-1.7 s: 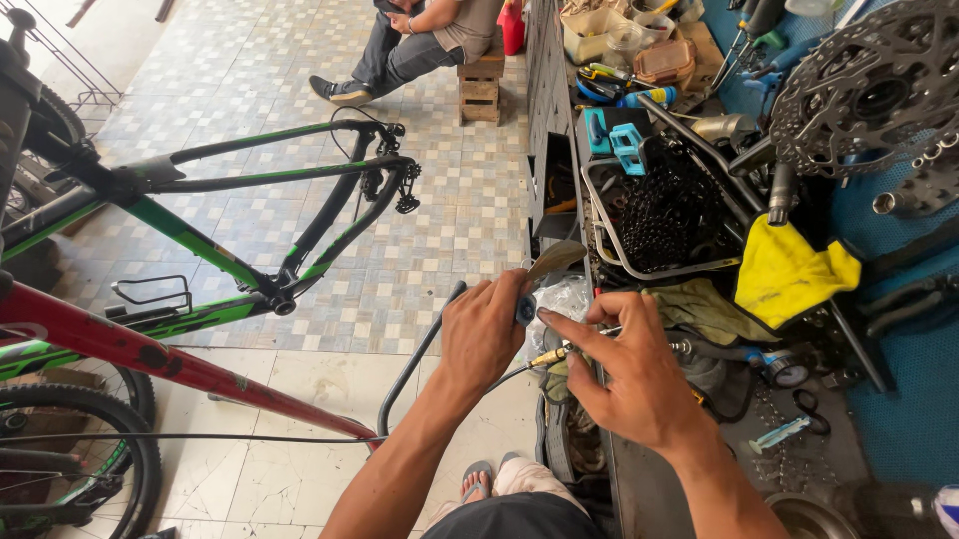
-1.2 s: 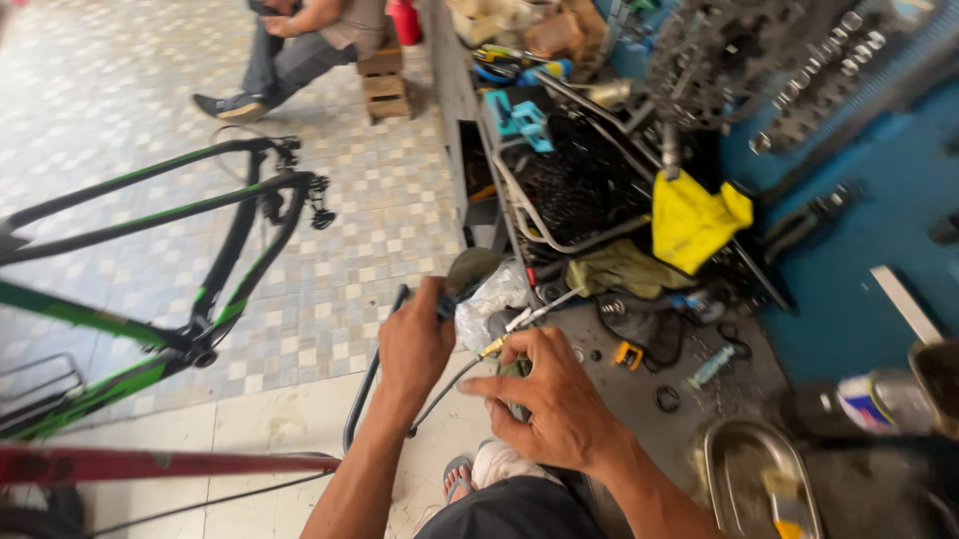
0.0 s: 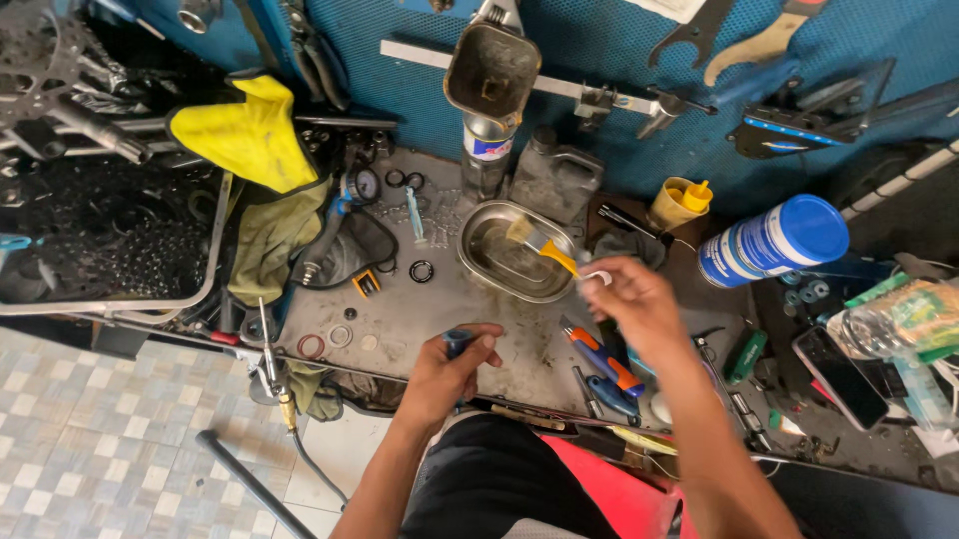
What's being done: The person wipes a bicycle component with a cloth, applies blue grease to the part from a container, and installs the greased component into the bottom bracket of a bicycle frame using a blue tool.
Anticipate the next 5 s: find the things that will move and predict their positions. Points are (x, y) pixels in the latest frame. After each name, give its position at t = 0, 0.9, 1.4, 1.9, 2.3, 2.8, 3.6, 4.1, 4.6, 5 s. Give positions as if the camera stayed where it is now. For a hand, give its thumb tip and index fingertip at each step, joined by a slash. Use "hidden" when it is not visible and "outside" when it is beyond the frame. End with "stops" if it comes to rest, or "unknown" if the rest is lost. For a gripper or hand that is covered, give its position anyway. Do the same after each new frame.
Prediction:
small blue metal bicycle hub part: (456, 343) (383, 323) (380, 335) (303, 375) (336, 398) (378, 383) (371, 387) (366, 390) (252, 446) (248, 446)
white and blue grease tub: (782, 240) (782, 240) (777, 232) (574, 300) (372, 367) (391, 374) (385, 378) (365, 380) (374, 373) (374, 373)
round blue plastic lid: (814, 228) (814, 228) (808, 217) (586, 281) (388, 339) (407, 347) (406, 347) (400, 343) (257, 250) (268, 256)
left hand: (490, 341)/(499, 334) (412, 309)/(425, 307) (414, 324)/(422, 319) (331, 356)/(336, 345) (356, 394)/(346, 365) (410, 376)/(352, 348) (429, 373)/(349, 343) (399, 385)/(333, 361) (277, 443)/(249, 413) (265, 445)/(240, 417)
right hand: (589, 294)/(587, 274) (760, 315)/(778, 307) (768, 226)/(891, 214) unknown

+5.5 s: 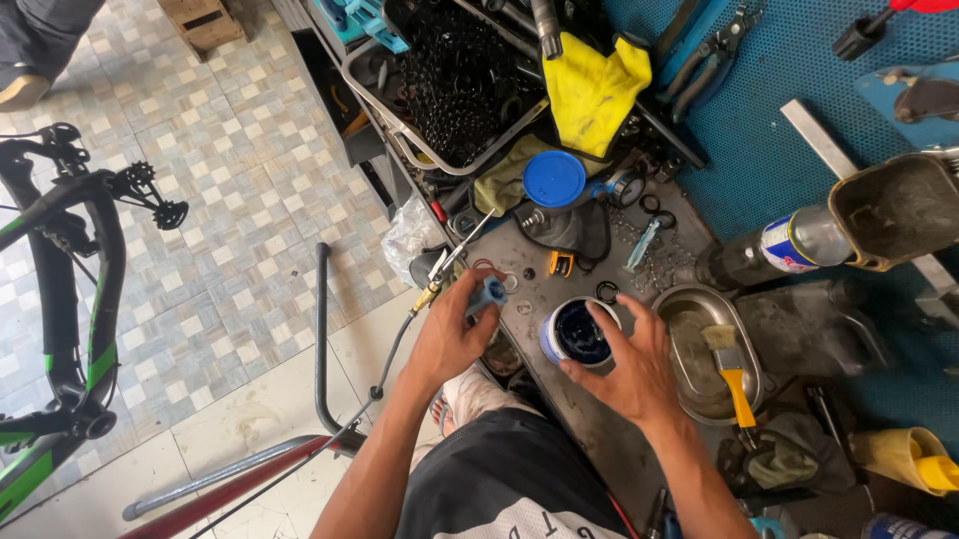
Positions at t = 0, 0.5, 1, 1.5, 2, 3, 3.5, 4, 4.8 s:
small blue metal bicycle hub part: (485, 295) (485, 306) (481, 312) (481, 309) (475, 312) (449, 304) (421, 302) (400, 316) (389, 330)
left hand: (495, 309)/(498, 276) (493, 317)/(496, 285) (486, 327)/(478, 289) (484, 324)/(474, 294) (484, 324)/(467, 296) (446, 316)/(433, 295) (426, 316)/(411, 299) (419, 330)/(408, 299) (411, 346)/(406, 315)
right hand: (565, 367)/(593, 308) (540, 377)/(563, 320) (541, 375)/(558, 329) (550, 363)/(559, 337) (563, 361)/(583, 332) (482, 347)/(477, 299) (456, 354)/(447, 303) (464, 356)/(440, 326) (436, 371)/(404, 319)

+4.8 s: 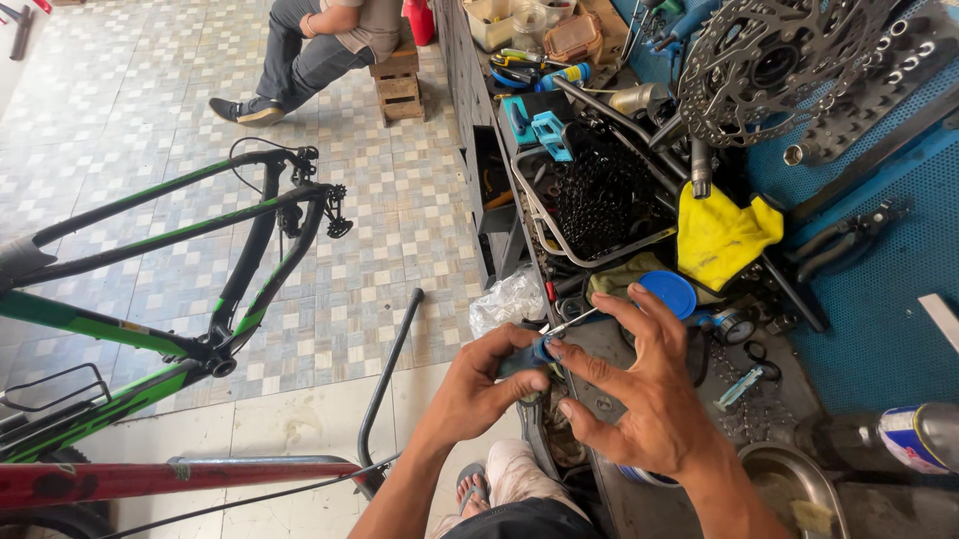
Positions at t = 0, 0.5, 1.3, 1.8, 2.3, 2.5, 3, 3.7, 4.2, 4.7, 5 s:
small blue metal bicycle hub part: (529, 356) (543, 356) (553, 349) (550, 343) (581, 326) (618, 362) (623, 415) (621, 416) (617, 407) (641, 409) (633, 406)
left hand: (546, 376)/(546, 350) (555, 373)/(551, 341) (564, 368)/(562, 333) (565, 361)/(558, 326) (591, 350)/(589, 316) (617, 385)/(617, 348) (621, 429)/(633, 396) (618, 431)/(631, 403) (620, 425)/(626, 395) (643, 429)/(646, 393) (640, 428)/(640, 391)
right hand: (566, 406)/(557, 349) (568, 409)/(574, 367) (572, 432)/(579, 352) (589, 433)/(583, 356) (723, 425)/(663, 376) (696, 462)/(700, 415) (638, 470)/(659, 446) (634, 468)/(650, 461) (639, 467)/(666, 455) (686, 467)/(678, 421) (661, 465)/(660, 418)

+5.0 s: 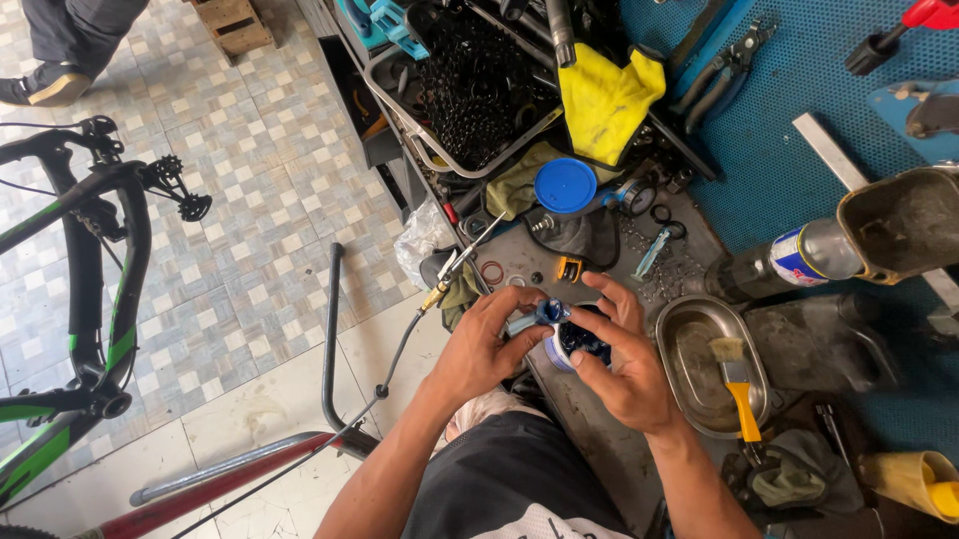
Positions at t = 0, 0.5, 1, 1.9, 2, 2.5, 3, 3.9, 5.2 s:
left hand: (548, 335)/(541, 299) (541, 333)/(536, 300) (530, 320)/(526, 290) (529, 325)/(533, 295) (525, 320)/(528, 290) (523, 322)/(521, 294) (524, 325)/(522, 298) (534, 339)/(525, 308) (520, 331)/(518, 299)
right hand: (577, 360)/(565, 318) (570, 360)/(556, 319) (579, 351)/(568, 327) (587, 354)/(563, 331) (600, 354)/(575, 331) (573, 378)/(584, 350) (570, 374)/(581, 366) (573, 374)/(559, 324) (558, 374)/(554, 326)

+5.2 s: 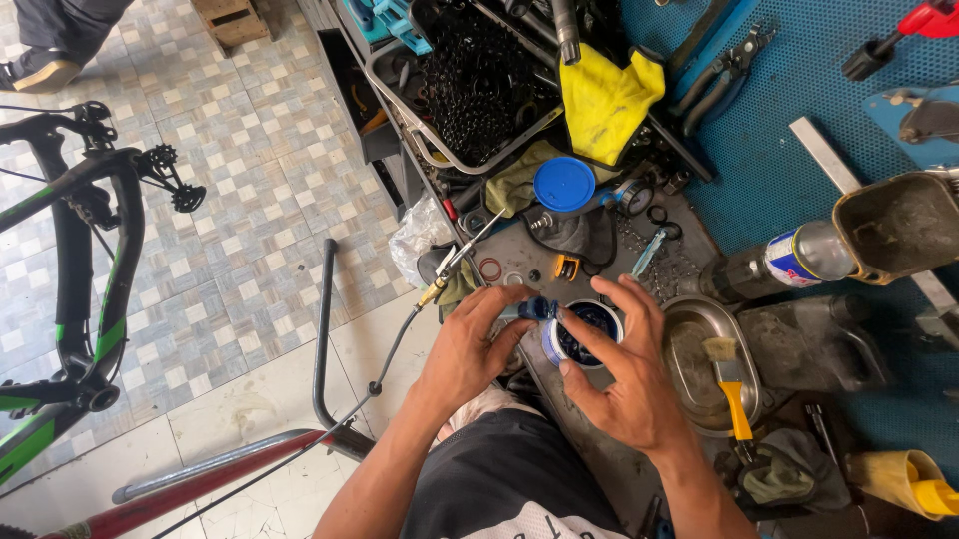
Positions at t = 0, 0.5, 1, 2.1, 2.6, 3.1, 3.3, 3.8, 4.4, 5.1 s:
small blue metal bicycle hub part: (532, 310) (530, 318) (534, 318) (532, 307) (535, 301) (530, 318) (525, 302) (522, 300) (542, 287) (510, 298)
left hand: (529, 326)/(527, 293) (533, 334)/(535, 303) (535, 333)/(537, 304) (527, 322)/(532, 294) (523, 321)/(533, 287) (519, 326)/(525, 300) (516, 316)/(523, 290) (536, 324)/(523, 289) (547, 304)/(534, 277) (522, 313)/(504, 293)
right hand: (566, 369)/(563, 321) (557, 372)/(548, 325) (564, 379)/(555, 333) (568, 365)/(563, 325) (565, 342)/(556, 308) (561, 351)/(548, 336) (575, 358)/(548, 333) (576, 369)/(557, 307) (569, 351)/(568, 292) (559, 361)/(576, 329)

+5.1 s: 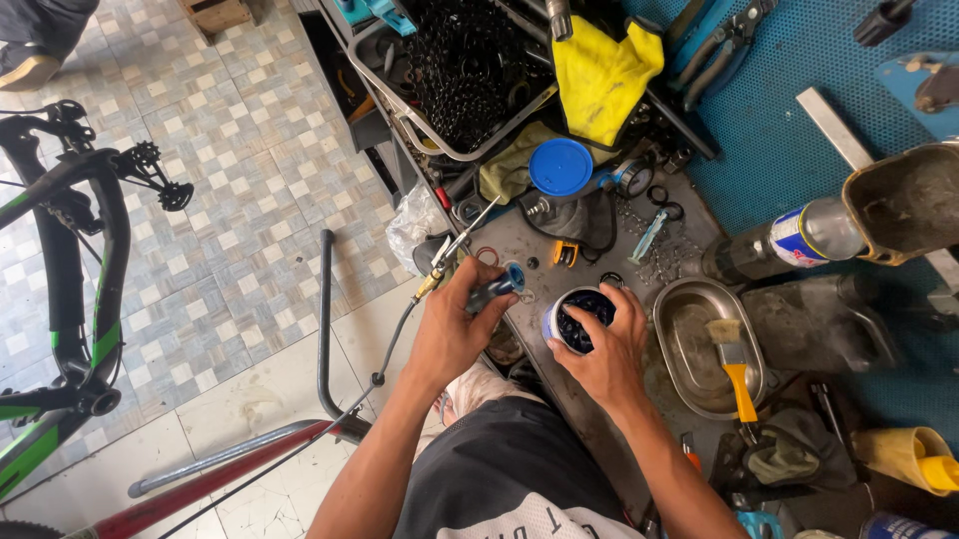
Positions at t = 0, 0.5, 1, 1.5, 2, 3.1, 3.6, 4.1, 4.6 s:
small blue metal bicycle hub part: (501, 284) (498, 286) (499, 284) (519, 301) (519, 305) (515, 308) (516, 305) (509, 296) (513, 303)
left hand: (513, 300)/(494, 280) (510, 300)/(492, 280) (511, 300)/(494, 279) (532, 316)/(519, 286) (530, 319)/(521, 290) (525, 326)/(512, 293) (520, 324)/(515, 289) (517, 314)/(509, 282) (526, 322)/(518, 290)
right hand: (554, 345)/(571, 312) (552, 347)/(566, 323) (552, 356)/(578, 338) (583, 363)/(583, 312) (556, 346)/(545, 301) (553, 351)/(539, 317) (552, 350)/(538, 316) (567, 376)/(555, 332) (548, 371)/(536, 316)

